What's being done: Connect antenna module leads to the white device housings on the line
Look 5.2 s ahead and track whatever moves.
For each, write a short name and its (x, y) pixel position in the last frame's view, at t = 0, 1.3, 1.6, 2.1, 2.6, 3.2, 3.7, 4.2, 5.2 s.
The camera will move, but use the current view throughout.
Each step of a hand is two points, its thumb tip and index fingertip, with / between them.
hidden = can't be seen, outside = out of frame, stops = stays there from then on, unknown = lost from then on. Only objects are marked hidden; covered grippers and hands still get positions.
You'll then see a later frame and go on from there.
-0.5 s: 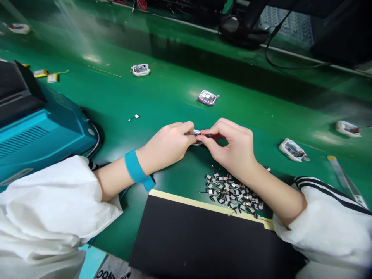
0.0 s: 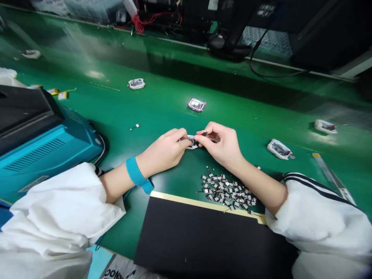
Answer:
white device housing with circuit board: (191, 142) (190, 149) (191, 150) (192, 152) (192, 149) (189, 150) (185, 147) (173, 134) (167, 98)
white and purple device housing: (196, 105) (196, 105) (196, 105) (196, 105) (196, 105) (196, 105) (196, 105) (162, 95) (188, 143)
left hand: (187, 146)/(192, 146) (191, 158)/(194, 129) (192, 159)/(193, 130) (193, 161)/(195, 131) (193, 160)/(192, 132) (192, 159)/(187, 133) (190, 158)/(187, 133) (172, 139)/(175, 123) (207, 180)/(206, 178)
right hand: (193, 137)/(203, 140) (197, 147)/(197, 148) (195, 146)/(193, 145) (198, 144)/(187, 145) (194, 142)/(192, 144) (191, 145)/(189, 145) (184, 147)/(186, 148) (163, 97)/(166, 92) (189, 139)/(186, 135)

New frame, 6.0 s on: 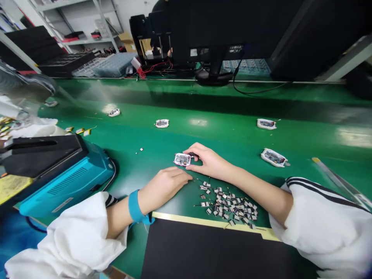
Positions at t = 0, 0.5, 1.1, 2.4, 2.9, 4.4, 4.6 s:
white and purple device housing: (182, 160) (187, 157) (192, 159) (195, 162) stops
left hand: (189, 182)/(193, 181) (183, 162)/(186, 162) (184, 162)/(187, 163) (186, 163)/(188, 163) stops

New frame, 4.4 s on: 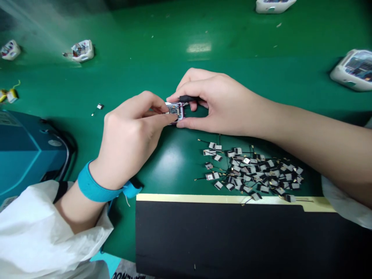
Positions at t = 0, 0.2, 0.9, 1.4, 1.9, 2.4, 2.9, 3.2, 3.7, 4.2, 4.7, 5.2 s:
white and purple device housing: (174, 112) (173, 113) (172, 112) (172, 112) (168, 113) (166, 113) (167, 115) (169, 114) (169, 118) (168, 125) (164, 124) (159, 125)
small black pressing tool: (188, 99) (187, 100) (187, 100) (197, 90) (185, 97) (181, 106) (182, 110) (186, 105) (213, 53) hidden hidden hidden
left hand: (172, 118)/(178, 120) (171, 117)/(177, 120) (174, 118)/(174, 118) (175, 119)/(176, 120) (170, 120)/(177, 121) (168, 121)/(172, 124) (165, 121)/(171, 124) (166, 122)/(173, 124) (163, 132)/(176, 108) (172, 141)/(176, 82) (169, 138)/(156, 83) (169, 139)/(149, 83)
right hand: (179, 125)/(173, 110) (179, 126)/(173, 111) (178, 125)/(167, 110) (196, 93)/(183, 98) (176, 107)/(185, 109) (173, 112)/(182, 117) (174, 113)/(191, 121) (173, 110)/(193, 116) (189, 74)/(199, 84) (177, 133)/(180, 129) (175, 124)/(177, 125) (165, 121)/(170, 122)

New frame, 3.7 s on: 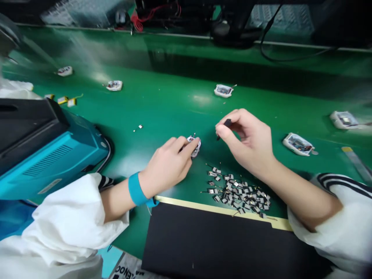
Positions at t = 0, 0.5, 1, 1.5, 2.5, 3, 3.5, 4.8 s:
left hand: (188, 153)/(198, 141) (192, 160)/(204, 130) (191, 158)/(195, 129) (191, 158)/(191, 128) (197, 161)/(189, 129) (199, 160)/(189, 135) (198, 161)/(191, 140) (195, 161)/(185, 134)
right hand: (213, 130)/(216, 135) (197, 156)/(196, 153) (195, 150)/(196, 151) (193, 147)/(194, 148) (191, 141)/(191, 144) (192, 141)/(197, 147) (193, 144)/(197, 150) (191, 142)/(190, 142)

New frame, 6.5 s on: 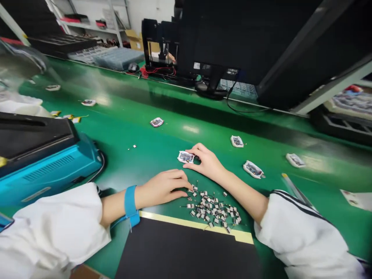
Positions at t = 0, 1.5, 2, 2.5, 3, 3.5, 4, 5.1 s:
white device housing with circuit board: (186, 157) (178, 158) (182, 156) (184, 156) (184, 157) (185, 159) (186, 161) (181, 160)
small black pressing tool: hidden (190, 163) (190, 163) (191, 163) (191, 162) (191, 163) (191, 163) (199, 163)
small antenna module with lead: (191, 191) hidden hidden hidden hidden hidden hidden (168, 164)
left hand: (188, 194)/(191, 191) (175, 166)/(177, 166) (175, 167)/(179, 168) (177, 167)/(179, 167) (176, 167)/(179, 167) (177, 168)/(179, 168) (177, 168)/(180, 169) (176, 168)/(177, 170)
right hand: (184, 167)/(185, 153) (176, 175)/(177, 162) (180, 172)/(176, 160) (180, 171)/(177, 161) (180, 171)/(177, 161) (180, 172)/(177, 161) (181, 172)/(178, 163) (196, 165)/(192, 160)

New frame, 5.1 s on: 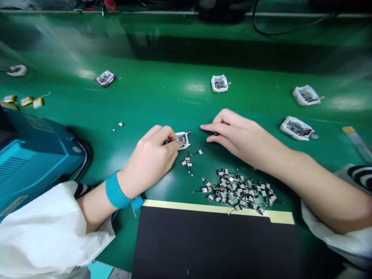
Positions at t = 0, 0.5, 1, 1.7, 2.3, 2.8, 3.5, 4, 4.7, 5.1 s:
white device housing with circuit board: (181, 141) (179, 141) (179, 142) (177, 143) (179, 146) (186, 148) (188, 145) (189, 144) (186, 143) (187, 142)
small black pressing tool: (213, 133) (193, 132) (191, 141) (211, 119) hidden hidden hidden hidden hidden hidden
left hand: (179, 146)/(182, 147) (176, 146)/(181, 147) (177, 146)/(176, 150) (174, 152)/(181, 136) (169, 157)/(177, 128) (186, 159)/(200, 121) (191, 157)/(190, 116) (190, 155)/(189, 116) (190, 154)/(185, 122) (190, 153)/(184, 122)
right hand: (208, 137)/(201, 130) (189, 138)/(200, 136) (188, 145)/(195, 149) (199, 129)/(207, 129) (217, 176)/(207, 179) (190, 150)/(187, 145) (190, 141)/(196, 143) (195, 140)/(188, 137) (191, 139)/(191, 143) (190, 136)/(189, 137)

